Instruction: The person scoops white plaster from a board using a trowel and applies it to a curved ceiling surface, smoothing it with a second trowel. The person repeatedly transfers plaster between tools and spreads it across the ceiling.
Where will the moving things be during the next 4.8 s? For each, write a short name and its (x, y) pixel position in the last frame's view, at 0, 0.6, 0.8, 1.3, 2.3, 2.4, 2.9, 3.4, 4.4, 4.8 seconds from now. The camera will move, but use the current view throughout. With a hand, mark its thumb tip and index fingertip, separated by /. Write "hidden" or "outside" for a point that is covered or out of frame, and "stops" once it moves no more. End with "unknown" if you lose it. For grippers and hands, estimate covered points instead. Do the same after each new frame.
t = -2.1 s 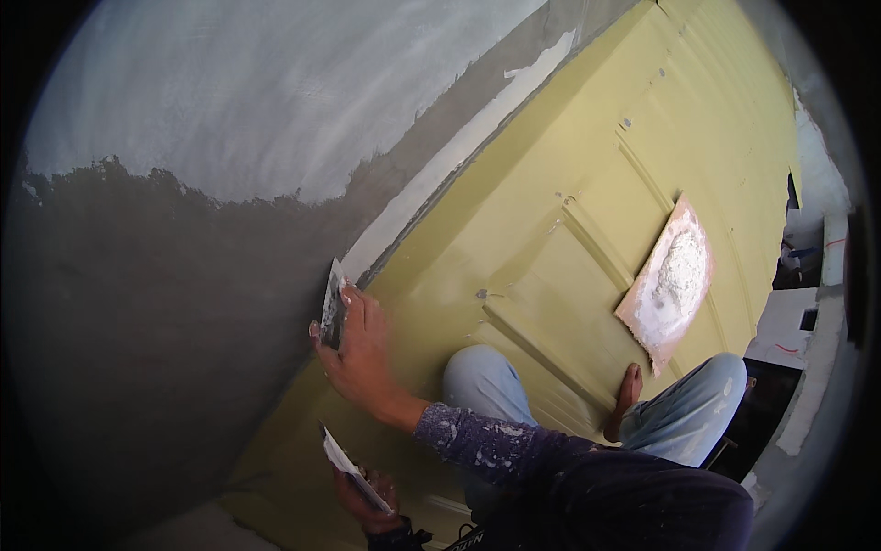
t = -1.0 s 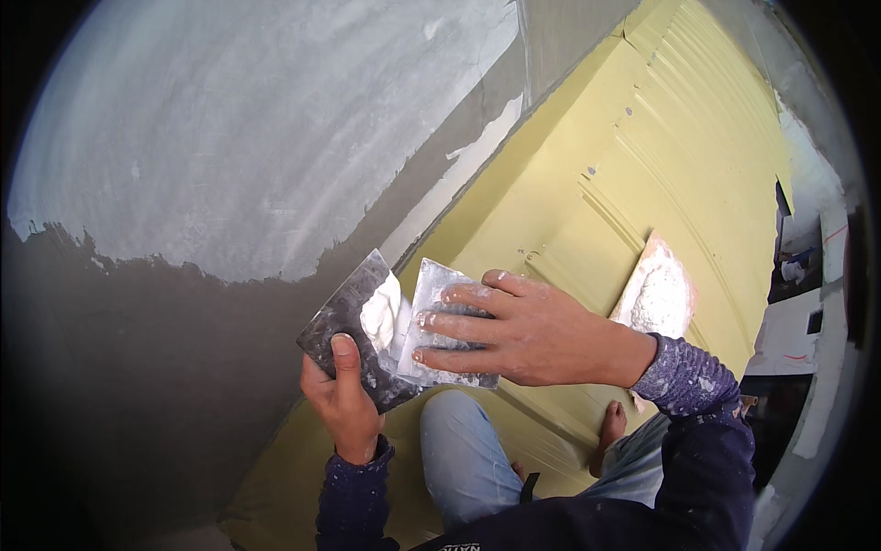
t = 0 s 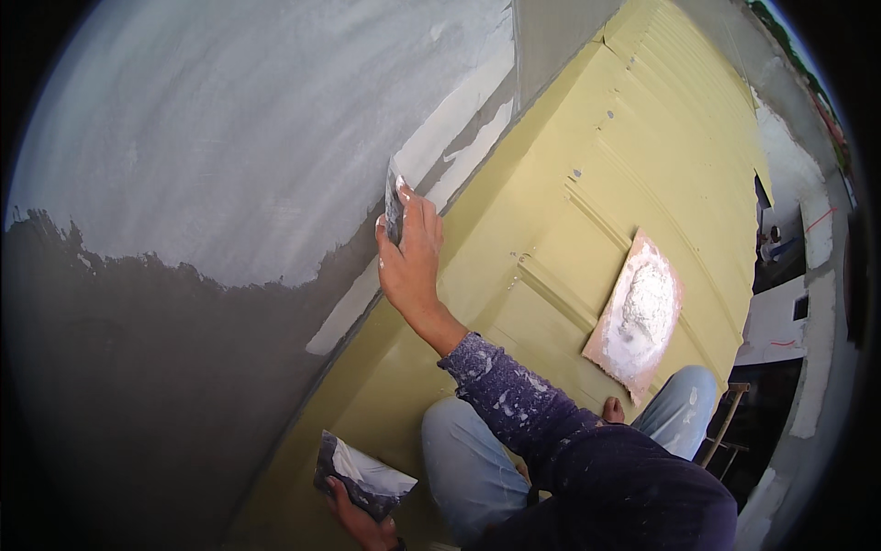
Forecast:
small metal plastering blade: (394, 204) (397, 421) (482, 297) (515, 165) (321, 326) (319, 351) (493, 275) (521, 182) (381, 266) (308, 377)
large dark metal plastering blade: (362, 477) (355, 399) (381, 390) (322, 374) (346, 469) (339, 470) (402, 370) (313, 337) (357, 468) (332, 485)
left hand: (327, 479)/(342, 469) (341, 410)/(359, 387) (330, 382)/(344, 358) (276, 405)/(251, 384) (318, 477)/(331, 459) (312, 476)/(326, 458) (355, 358)/(368, 336) (355, 375)/(256, 349) (323, 481)/(326, 467) (339, 495)/(307, 477)
right hand: (383, 235)/(402, 188) (438, 428)/(388, 451) (516, 322)/(456, 319) (521, 184)/(508, 151) (320, 352)/(329, 309) (325, 378)/(318, 329) (516, 300)/(461, 294) (521, 197)/(509, 165) (364, 279)/(389, 251) (319, 413)/(298, 362)

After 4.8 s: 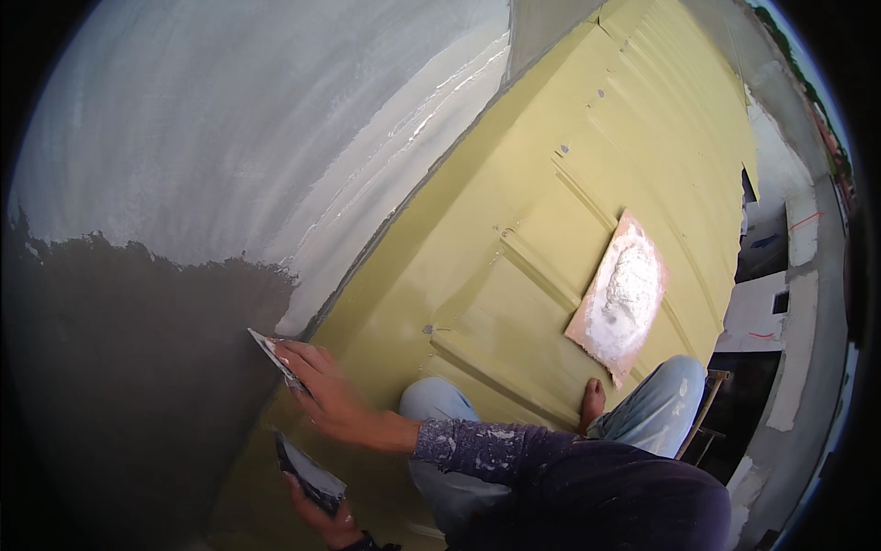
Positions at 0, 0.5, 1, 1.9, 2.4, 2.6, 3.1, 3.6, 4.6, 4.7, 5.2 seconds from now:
small metal plastering blade: (278, 361) (420, 262) (505, 73) (336, 426) (526, 91) (511, 70) (362, 241) (291, 445) (451, 114) (416, 145) (256, 349)
large dark metal plastering blade: (310, 474) (303, 431) (332, 467) (323, 370) (321, 447) (342, 469) (335, 488) (318, 485) (320, 472) (321, 472) (312, 466)
left hand: (317, 485)/(284, 466) (279, 428)/(292, 407) (316, 463)/(330, 451) (317, 430)/(327, 406) (303, 439)/(310, 420) (321, 463)/(330, 446) (312, 481)/(320, 465) (299, 474)/(303, 454) (303, 468)/(309, 451) (304, 468)/(310, 452) (300, 469)/(303, 454)
right hand: (291, 400)/(267, 346) (445, 281)/(407, 268) (496, 87)/(505, 78) (369, 429)/(314, 440) (521, 101)/(525, 87) (502, 84)/(512, 73) (347, 268)/(369, 232) (324, 459)/(271, 452) (444, 134)/(451, 117) (412, 166)/(419, 146) (268, 386)/(248, 334)

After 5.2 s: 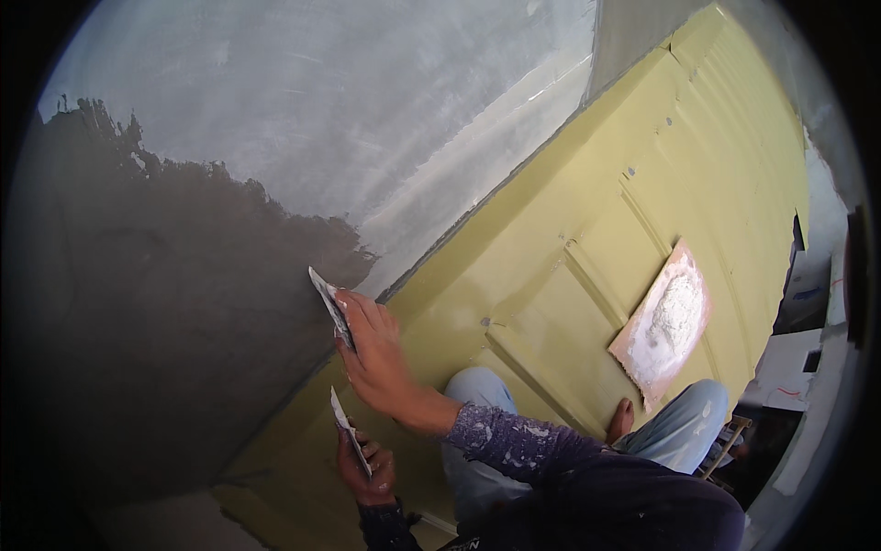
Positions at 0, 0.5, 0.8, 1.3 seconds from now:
small metal plastering blade: (332, 307) (502, 232) (601, 59) (486, 158)
large dark metal plastering blade: (350, 433) (342, 395) (356, 417) (369, 432)
left hand: (337, 434)/(344, 420) (340, 391)/(346, 364) (353, 413)/(357, 392) (361, 427)/(369, 408)
right hand: (335, 344)/(328, 292) (524, 260)/(484, 245) (601, 69)/(605, 60) (483, 173)/(487, 152)

